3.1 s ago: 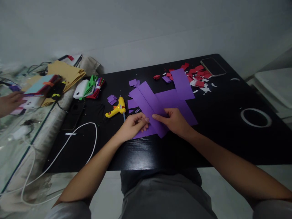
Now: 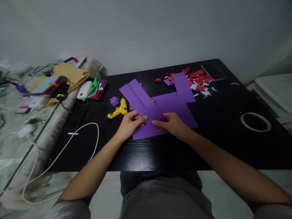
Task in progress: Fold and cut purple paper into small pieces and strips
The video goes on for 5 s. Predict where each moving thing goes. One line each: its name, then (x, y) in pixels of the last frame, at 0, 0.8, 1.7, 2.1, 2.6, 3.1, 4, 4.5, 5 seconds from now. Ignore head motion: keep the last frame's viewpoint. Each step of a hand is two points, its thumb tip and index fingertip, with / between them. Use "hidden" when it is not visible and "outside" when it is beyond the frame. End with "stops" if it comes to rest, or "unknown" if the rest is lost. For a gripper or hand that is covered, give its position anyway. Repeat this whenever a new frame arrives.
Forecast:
creased purple paper sheet: (142, 105) (139, 114) (153, 122) (151, 120) (149, 116) (147, 116) (179, 102) (171, 110) (161, 118)
left hand: (150, 117)/(145, 119) (122, 98)/(121, 103) (147, 115)/(144, 115) (144, 112)/(140, 114) (136, 109)/(133, 111) (139, 110)/(135, 111) (141, 112)/(139, 109) (142, 115)/(143, 114) (150, 119)/(149, 117)
right hand: (149, 124)/(152, 123) (147, 130)/(149, 129) (155, 121)/(154, 117) (156, 115)/(156, 110) (161, 108)/(159, 108) (157, 111)/(158, 108) (185, 97)/(185, 100) unknown

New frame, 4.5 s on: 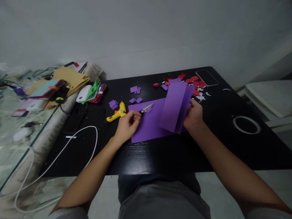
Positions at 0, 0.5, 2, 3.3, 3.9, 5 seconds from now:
creased purple paper sheet: (168, 113) (159, 121) (146, 130) (151, 143) (150, 130) (156, 118)
left hand: (141, 118)/(141, 117) (148, 122)/(148, 120) (144, 121)/(142, 125) (150, 139)/(150, 141) (142, 128)/(140, 130) (126, 118)/(125, 119)

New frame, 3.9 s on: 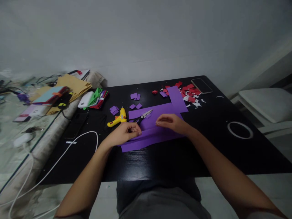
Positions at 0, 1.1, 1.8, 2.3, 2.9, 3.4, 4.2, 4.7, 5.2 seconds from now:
creased purple paper sheet: (150, 135) (155, 124) (152, 131) (149, 135) (154, 158) (148, 122) (149, 113) (149, 111) (148, 110)
left hand: (142, 133)/(140, 135) (127, 123)/(126, 124) (147, 132)/(150, 120) (144, 126)/(145, 133) (149, 129)/(149, 129) (129, 115)/(129, 118) (133, 116)/(131, 115) (135, 119)/(132, 113) (133, 117)/(129, 113)
right hand: (157, 126)/(158, 125) (162, 122)/(163, 122) (161, 111)/(156, 121) (157, 120)/(156, 118) (151, 132)/(151, 132) (159, 127)/(155, 121) (160, 114)/(170, 117) (166, 108)/(176, 107) (162, 115)/(164, 109)

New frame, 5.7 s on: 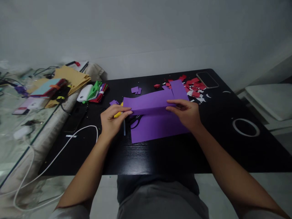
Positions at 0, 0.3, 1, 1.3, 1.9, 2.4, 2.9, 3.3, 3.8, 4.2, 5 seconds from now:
creased purple paper sheet: (149, 103) (150, 107) (152, 121) (151, 122) (152, 117) (153, 123) (152, 122) (155, 120) (152, 126) stops
left hand: (131, 112)/(130, 109) (136, 114)/(135, 113) (143, 120)/(142, 120) (135, 113)/(134, 114) (130, 108)/(129, 110) (143, 118)/(142, 119) (134, 111)/(133, 113) (137, 111)/(135, 114) (145, 119)/(144, 120) (137, 117)/(136, 119) (143, 117)/(140, 119)
right hand: (165, 107)/(167, 101) (163, 109)/(164, 101) (152, 121)/(151, 123) (164, 118)/(164, 121) (179, 115)/(179, 118) (149, 120)/(148, 122) (171, 125)/(171, 127) (177, 118)/(176, 118) (152, 122)/(150, 124) (159, 120)/(157, 122) (156, 120)/(155, 121)

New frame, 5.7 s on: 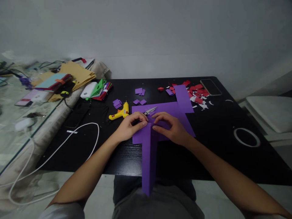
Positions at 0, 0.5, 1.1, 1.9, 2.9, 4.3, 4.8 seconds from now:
creased purple paper sheet: (149, 155) (163, 158) (158, 162) (158, 163) (158, 157) (151, 142) (152, 142)
left hand: (148, 123)/(145, 124) (151, 131)/(150, 131) (151, 132)/(149, 135) (152, 128)/(149, 130) (154, 125)/(147, 130) (145, 115)/(141, 122) (147, 116)/(138, 126)
right hand: (153, 127)/(154, 125) (153, 131)/(152, 131) (153, 133)/(152, 134) (153, 128)/(153, 130) (155, 123)/(154, 125) (154, 122)/(153, 125) (156, 122)/(154, 121)

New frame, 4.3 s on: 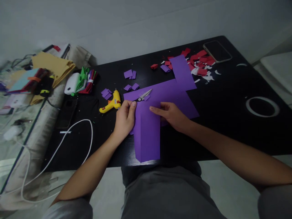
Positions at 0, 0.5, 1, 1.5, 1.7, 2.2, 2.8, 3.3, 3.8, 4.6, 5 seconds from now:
creased purple paper sheet: (148, 130) (149, 130) (149, 128) (147, 120) (149, 117) (149, 117) (149, 115) (148, 114) (149, 113) (148, 115) (148, 111)
left hand: (137, 102)/(135, 110) (139, 102)/(131, 115) (136, 103)/(131, 114) (136, 101)/(132, 114) (139, 104)/(132, 115) (138, 104)/(132, 115) (136, 103)/(133, 114) (139, 102)/(132, 113) (138, 103)/(133, 112) (135, 103)/(133, 112) (132, 100)/(130, 110)
right hand: (149, 108)/(149, 111) (150, 107)/(149, 106) (151, 106)/(150, 106) (149, 110)/(150, 110) (151, 108)/(151, 107) (150, 107)/(151, 108) (151, 106)/(151, 109) (149, 109)/(150, 111) (149, 109)/(156, 114) (148, 109)/(152, 114) (148, 110)/(148, 112)

